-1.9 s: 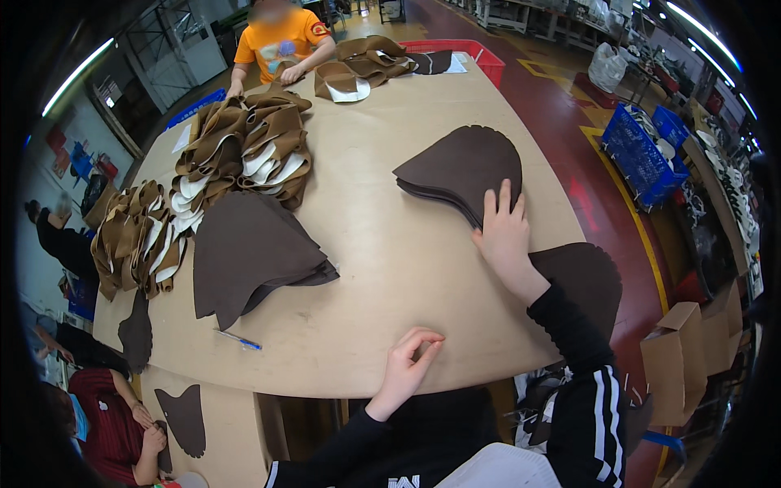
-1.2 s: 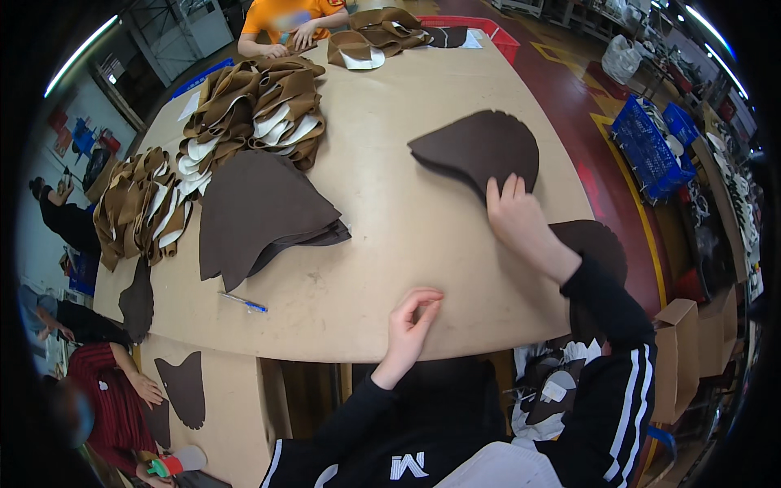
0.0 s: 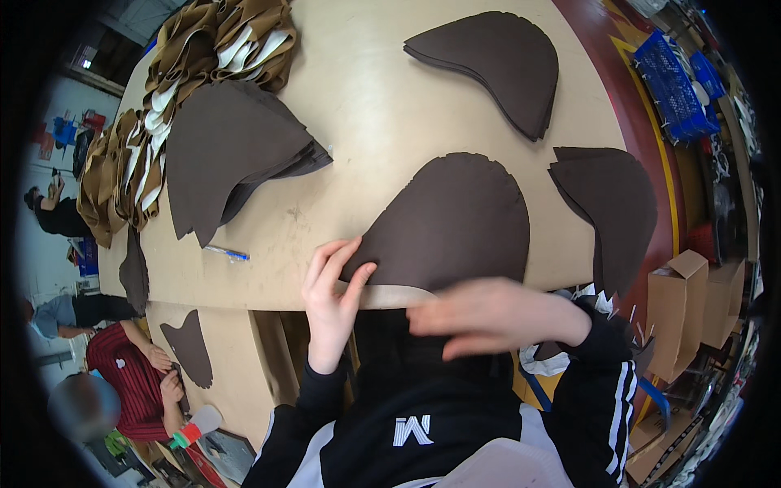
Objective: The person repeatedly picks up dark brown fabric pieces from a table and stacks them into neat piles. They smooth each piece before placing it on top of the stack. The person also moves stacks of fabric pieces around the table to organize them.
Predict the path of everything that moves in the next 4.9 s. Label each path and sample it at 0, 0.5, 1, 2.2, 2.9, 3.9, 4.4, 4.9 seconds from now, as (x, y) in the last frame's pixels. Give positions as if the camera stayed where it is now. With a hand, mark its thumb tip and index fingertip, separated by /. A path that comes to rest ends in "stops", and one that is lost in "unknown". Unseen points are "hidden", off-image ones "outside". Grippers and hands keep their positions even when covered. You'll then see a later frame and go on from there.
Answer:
stack of dark brown fabric pieces: (454, 232) (472, 243) (454, 229) (484, 236) (450, 229) (481, 234) stops
dark brown fabric piece: (454, 227) (415, 206) (244, 141) hidden hidden hidden hidden hidden
dark brown fabric piece: hidden hidden hidden (410, 202) (239, 148) hidden hidden hidden
dark brown fabric piece: hidden hidden hidden hidden (451, 225) (245, 147) hidden hidden
dark brown fabric piece: hidden hidden hidden hidden hidden (431, 223) (252, 146) hidden
dark brown fabric piece: hidden hidden hidden hidden hidden hidden (455, 226) (276, 139)
left hand: (369, 265)/(351, 240) (294, 240)/(285, 221) (372, 282)/(347, 238) (313, 209)/(304, 192) (372, 251)/(357, 229) (330, 228)/(320, 216) (356, 246)/(342, 223) (201, 195)/(194, 189)
right hand: (452, 353)/(425, 321) (450, 393)/(409, 362) (415, 348)/(399, 280) (454, 340)/(432, 293) (449, 355)/(415, 302) (471, 345)/(437, 292) (421, 348)/(407, 276) (455, 237)/(461, 167)

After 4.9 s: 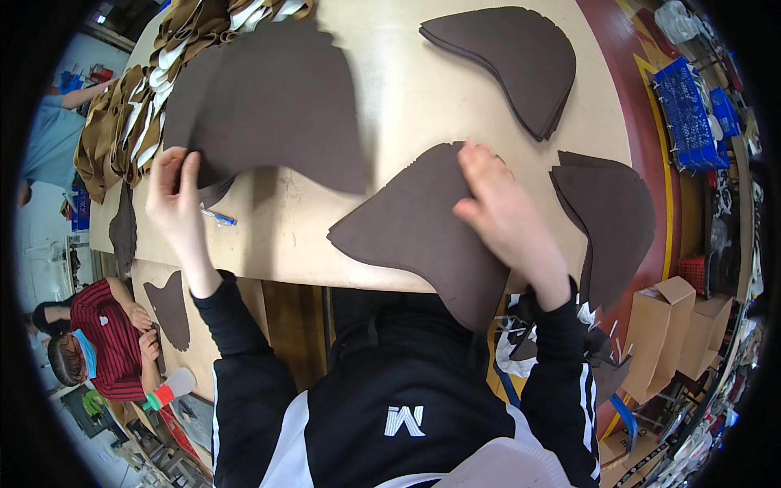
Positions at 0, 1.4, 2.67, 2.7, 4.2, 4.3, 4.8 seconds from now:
stack of dark brown fabric pieces: (430, 226) (433, 223) (427, 234) (430, 232) (438, 224) (444, 223) (449, 206)
dark brown fabric piece: (278, 107) (254, 110) stops
dark brown fabric piece: hidden (433, 223) (427, 234) (431, 232) (590, 201) (610, 209) (608, 218)
left hand: (198, 157)/(190, 150) (378, 223)/(359, 196) (358, 216)/(358, 197) (358, 213)/(359, 194) (373, 241)/(366, 197) (372, 241)/(364, 201) (367, 229)/(359, 198)
right hand: (447, 227)/(463, 157) (456, 313)/(451, 225) (447, 207)/(449, 153) (454, 192)/(460, 141) (623, 233)/(648, 216) (645, 233)/(670, 218) (418, 263)/(400, 225)

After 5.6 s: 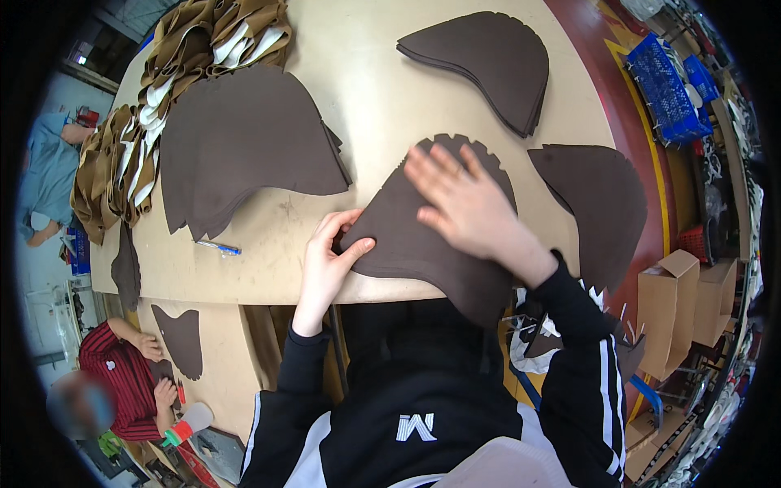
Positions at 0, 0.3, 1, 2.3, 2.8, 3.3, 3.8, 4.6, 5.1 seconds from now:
stack of dark brown fabric pieces: (430, 232) (438, 222) (450, 217) (434, 228) (449, 211) (455, 227) (458, 208) (453, 224) (456, 220)
dark brown fabric piece: (430, 226) (438, 215) (449, 211) (609, 190) stops
dark brown fabric piece: hidden hidden hidden (426, 227) (446, 209) (454, 220) (447, 208) (449, 223) (451, 221)
left hand: (373, 243)/(361, 214) (375, 239)/(363, 211) (368, 242)/(362, 223) (384, 244)/(368, 208) (386, 243)/(369, 206) (381, 260)/(371, 210) (381, 242)/(361, 199) stops
right hand: (421, 216)/(407, 168) (420, 157)/(411, 104) (612, 97)/(559, 63) (441, 235)/(421, 197) (424, 281)/(404, 240) (536, 209)/(552, 190) (434, 276)/(422, 231) (505, 194)/(522, 159) (408, 336)/(390, 267)

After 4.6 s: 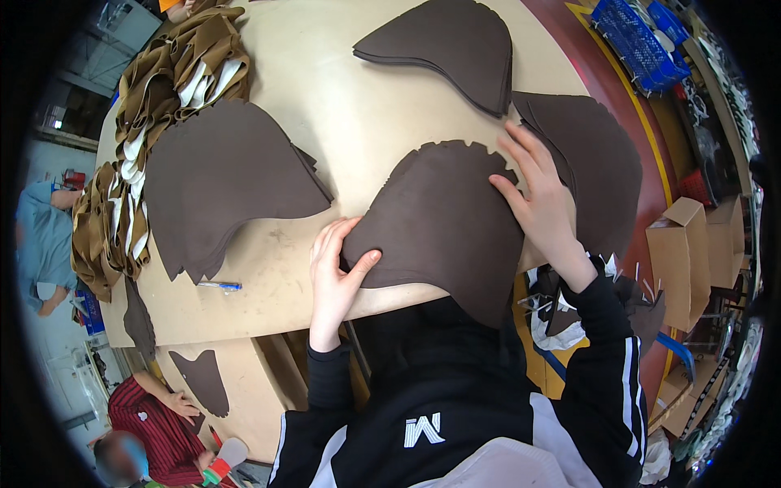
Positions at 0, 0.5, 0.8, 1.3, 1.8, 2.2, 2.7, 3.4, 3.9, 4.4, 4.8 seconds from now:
stack of dark brown fabric pieces: (442, 222) (444, 217) (425, 224) (439, 217) (439, 217) (439, 217) (416, 233) (412, 235) (436, 211) (434, 222) (437, 214)
dark brown fabric piece: (442, 220) (444, 218) (424, 224) (263, 202) (199, 177) (202, 183) (202, 183) (202, 183) hidden hidden hidden
dark brown fabric piece: hidden hidden hidden (439, 217) (439, 217) (439, 217) (415, 233) (412, 234) (293, 168) (219, 169) (219, 169)
left hand: (379, 253)/(356, 220) (377, 252)/(356, 222) (378, 251)/(359, 221) (190, 247)/(180, 235) (157, 255)/(148, 250) (333, 261)/(303, 230) (362, 262)/(342, 245) (352, 263)/(341, 240) (218, 262)/(207, 246) (362, 272)/(342, 247) (354, 263)/(343, 246)
right hand: (490, 181)/(501, 142) (419, 341)/(388, 276) (424, 249)/(426, 177) (441, 258)/(425, 203) (432, 343)/(399, 289) (413, 303)/(397, 238) (425, 227)/(423, 163) (415, 261)/(407, 198) (440, 325)/(405, 280) (418, 349)/(388, 298) (430, 303)/(419, 242)

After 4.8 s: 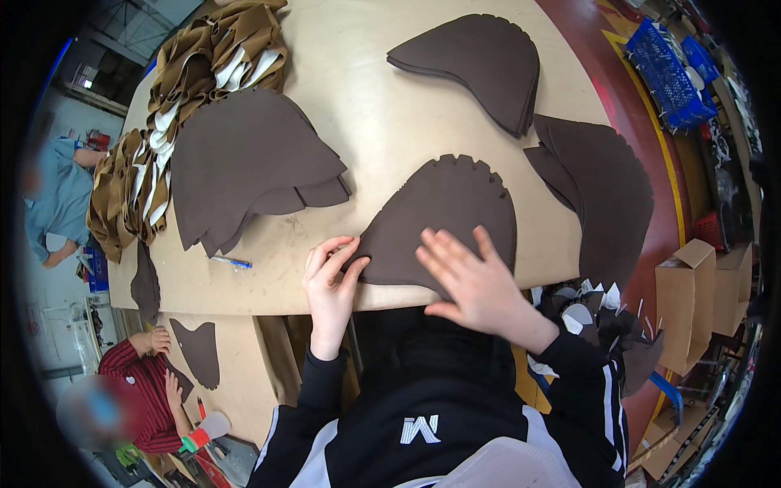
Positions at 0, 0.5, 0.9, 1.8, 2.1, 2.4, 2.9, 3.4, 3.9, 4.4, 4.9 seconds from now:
stack of dark brown fabric pieces: (445, 222) (427, 235) (445, 225) (447, 219) (440, 221) (444, 224) (434, 232) (425, 237) (470, 229) stops
dark brown fabric piece: (445, 222) (245, 147) (251, 152) hidden hidden hidden hidden hidden hidden hidden hidden
dark brown fabric piece: hidden (427, 235) (445, 225) (254, 158) (254, 158) (254, 158) hidden hidden hidden hidden hidden
dark brown fabric piece: hidden hidden hidden (447, 219) (440, 221) (444, 224) (243, 145) (243, 145) (243, 145) hidden hidden
dark brown fabric piece: hidden hidden hidden hidden hidden hidden (434, 232) (426, 237) (403, 210) (253, 155) (253, 155)
left hand: (361, 259)/(353, 242) (198, 233)/(184, 222) (363, 256)/(347, 233) (296, 254)/(281, 228) (366, 263)/(352, 237) (360, 261)/(351, 243) (281, 249)/(260, 230) (365, 251)/(355, 241) (293, 243)/(285, 229) (363, 262)/(348, 230) (319, 247)/(314, 229)
right hand: (428, 308)/(426, 247) (434, 235)/(441, 172) (431, 333)/(406, 284) (411, 308)/(402, 247) (438, 305)/(423, 248) (424, 332)/(414, 271) (411, 282)/(414, 214) (445, 243)/(454, 178) (434, 331)/(408, 276) (413, 341)/(395, 281) (433, 361)/(407, 308)

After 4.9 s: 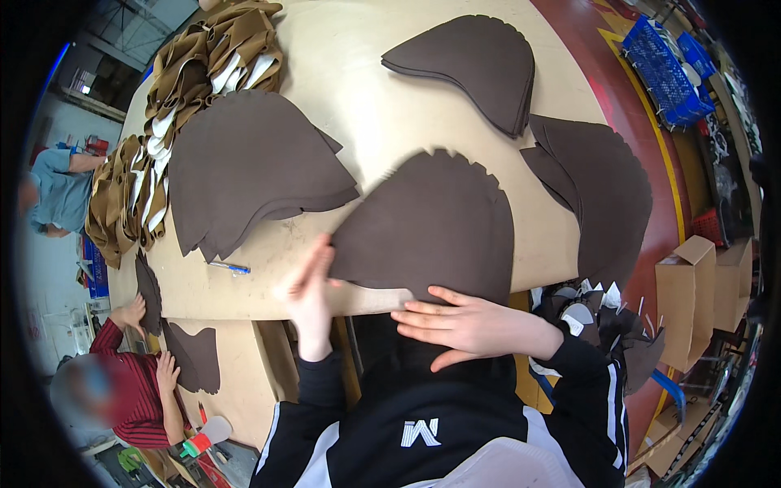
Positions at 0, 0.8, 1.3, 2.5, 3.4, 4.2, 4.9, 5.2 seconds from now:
stack of dark brown fabric pieces: (464, 242) (439, 225) (442, 225) (433, 238) (443, 237) (435, 238) (439, 232) (446, 221)
dark brown fabric piece: (427, 226) (248, 153) stops
dark brown fabric piece: hidden (440, 226) (443, 224) (434, 237) (585, 170) (599, 179) stops
left hand: (315, 250)/(309, 233) (360, 270)/(350, 251) (363, 266)/(351, 244) (361, 265)/(359, 253) (378, 272)/(356, 231) (375, 273)/(358, 236) (378, 271)/(359, 233) (381, 269)/(361, 232)
right hand: (431, 363)/(403, 310) (435, 313)/(422, 251) (425, 306)/(401, 263) (449, 247)/(437, 203) (620, 199)/(639, 180) (466, 196)/(463, 153) (425, 275)/(404, 212) (413, 300)/(395, 242)

